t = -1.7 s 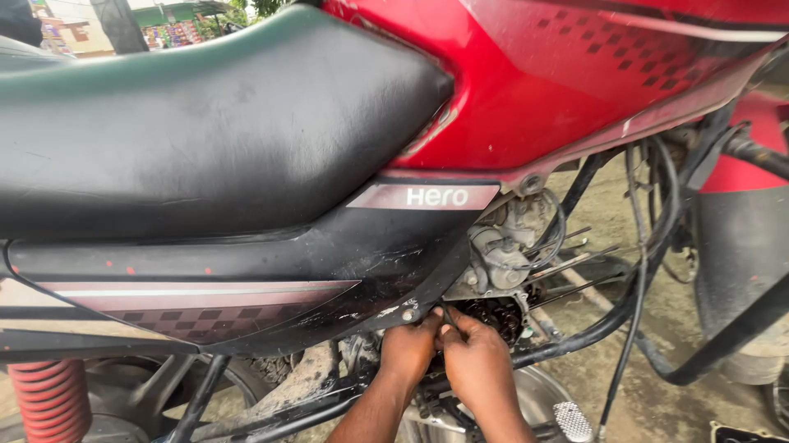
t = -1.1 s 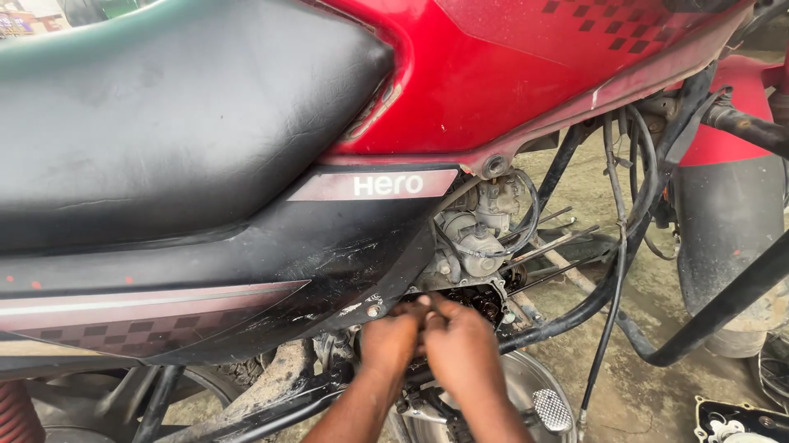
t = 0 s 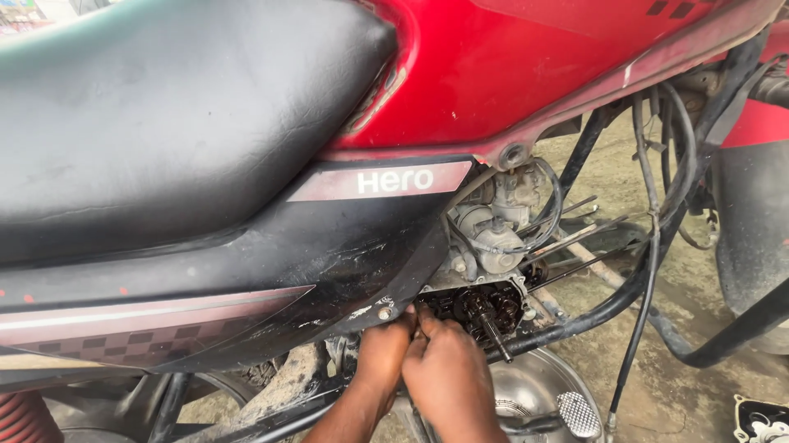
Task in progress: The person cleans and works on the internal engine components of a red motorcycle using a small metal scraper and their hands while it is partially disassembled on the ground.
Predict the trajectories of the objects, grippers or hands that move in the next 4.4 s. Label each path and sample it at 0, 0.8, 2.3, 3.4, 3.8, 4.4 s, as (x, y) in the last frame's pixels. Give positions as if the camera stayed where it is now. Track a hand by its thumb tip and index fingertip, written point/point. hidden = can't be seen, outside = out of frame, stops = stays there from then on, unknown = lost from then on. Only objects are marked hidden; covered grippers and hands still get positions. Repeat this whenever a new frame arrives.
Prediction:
flat metal scraper blade: (417, 320) (431, 315) (428, 310) (422, 305) (420, 304) (419, 313)
left hand: (409, 309)/(418, 320) (426, 298)/(439, 314) (423, 301)/(430, 304) (421, 297)/(437, 314) (402, 290)/(405, 291) (408, 296)/(419, 313)
right hand: (419, 339)/(422, 302) (431, 323)/(431, 306) (423, 317)/(421, 298) (429, 319)/(425, 309) (418, 313)/(413, 302) (418, 321)/(416, 304)

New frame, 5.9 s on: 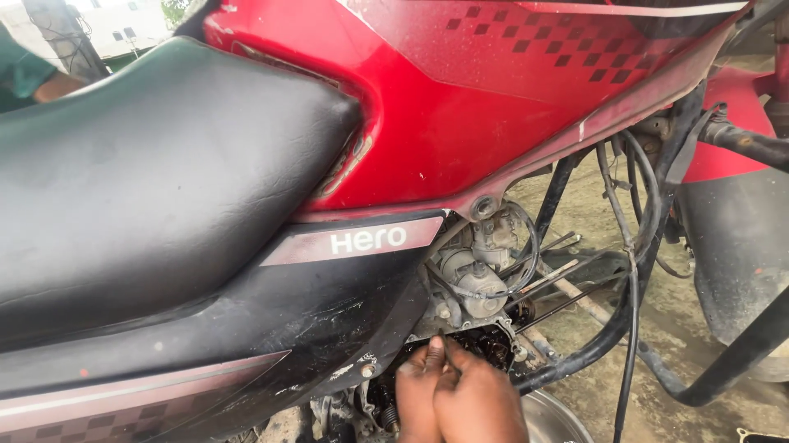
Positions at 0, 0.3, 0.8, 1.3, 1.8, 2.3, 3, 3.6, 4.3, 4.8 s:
flat metal scraper blade: (444, 351) (441, 354) (438, 359) (425, 375) (431, 377) (439, 383) (435, 381) (436, 382) (439, 394) (439, 384)
left hand: (438, 342)/(453, 361) (424, 350)/(435, 360) (428, 352)/(440, 365) (410, 354)/(410, 355) (417, 371)/(409, 366) (414, 373)/(410, 362) (412, 371)/(410, 355) (412, 375)/(411, 354) (414, 384)/(417, 371) (416, 375)/(413, 369)
right hand: (445, 362)/(442, 340) (427, 377)/(432, 341) (440, 377)/(443, 345) (418, 391)/(425, 340) (425, 388)/(436, 350) (427, 390)/(443, 350) (424, 383)/(436, 346) (424, 381)/(437, 350) (431, 394)/(441, 356) (427, 388)/(442, 352)

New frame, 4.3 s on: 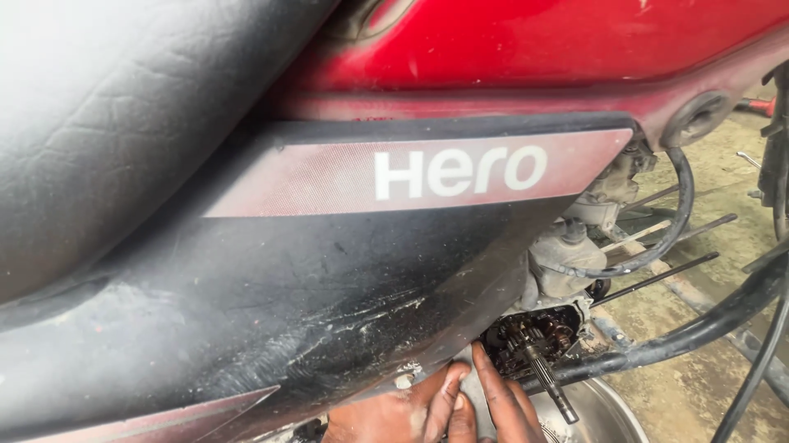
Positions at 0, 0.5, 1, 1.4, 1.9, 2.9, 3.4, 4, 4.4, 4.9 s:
left hand: (452, 388)/(455, 367) (458, 380)/(452, 369) (463, 372)/(454, 350) (465, 369)/(460, 353) (460, 381)/(456, 354) (465, 377)/(457, 354) (465, 376)/(458, 356) (466, 384)/(461, 359) (467, 383)/(460, 353) (463, 383)/(456, 361)

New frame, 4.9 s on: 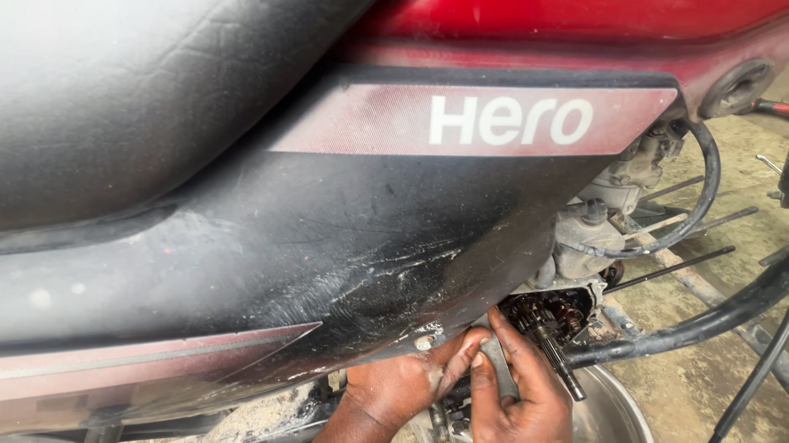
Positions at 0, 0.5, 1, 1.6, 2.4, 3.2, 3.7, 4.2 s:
flat metal scraper blade: (497, 359) (491, 343) (487, 347) (488, 351) (526, 343) (544, 332) stops
left hand: (477, 352)/(470, 332) (477, 335)/(454, 324) (482, 344)/(465, 331) (476, 345)/(474, 333) (487, 360)/(482, 338) (496, 360)/(476, 348) (491, 363)/(476, 351) (490, 364)/(470, 352)
right hand: (480, 361)/(494, 308) (483, 351)/(496, 305) (475, 359)/(496, 315) (476, 363)/(497, 314) (516, 365)/(539, 333) (532, 353)/(555, 319) (531, 359)/(551, 323) (531, 355)/(552, 327)

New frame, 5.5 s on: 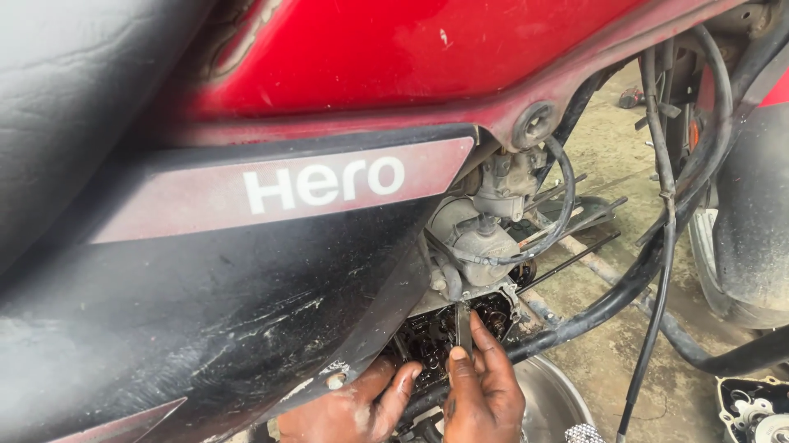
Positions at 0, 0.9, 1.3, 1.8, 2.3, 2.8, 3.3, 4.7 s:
flat metal scraper blade: (464, 327) (464, 320) (458, 329) (457, 327) (448, 338) (455, 329) (461, 338) (455, 337)
left hand: (409, 375)/(384, 377) (405, 372)/(383, 367) (404, 382)/(380, 374) (398, 382)/(383, 373) (400, 386)/(378, 379) (404, 369)/(385, 363) (404, 368)/(389, 361) (415, 376)/(384, 379)
right hand: (454, 350)/(472, 313) (455, 350)/(475, 317) (450, 357)/(468, 322) (446, 361)/(466, 330) (440, 370)/(456, 333) (448, 351)/(465, 323) (454, 363)/(472, 334) (451, 361)/(467, 333)

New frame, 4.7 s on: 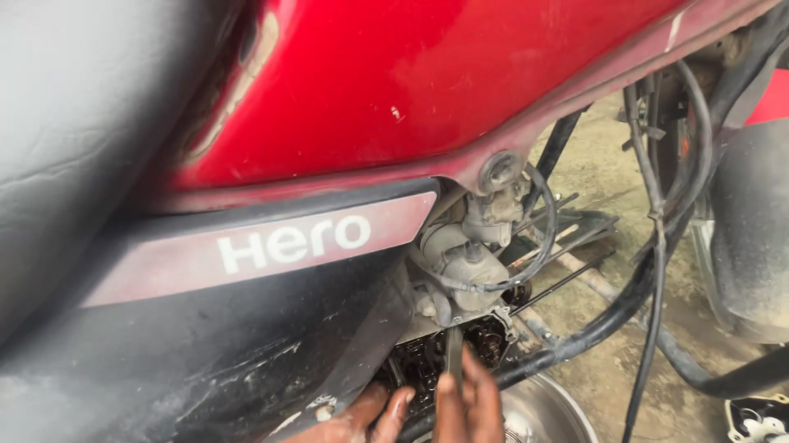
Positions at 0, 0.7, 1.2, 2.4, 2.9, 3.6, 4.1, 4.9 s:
flat metal scraper blade: (452, 353) (462, 336) (465, 354) hidden hidden hidden hidden (513, 399)
left hand: (409, 396)/(378, 399) (395, 403)/(377, 407) (394, 404)/(378, 401) outside outside outside/(398, 359) outside/(429, 421) (432, 397)/(436, 336)
right hand: (448, 378)/(465, 349) (451, 361)/(466, 336) (458, 380)/(472, 352) outside outside unknown

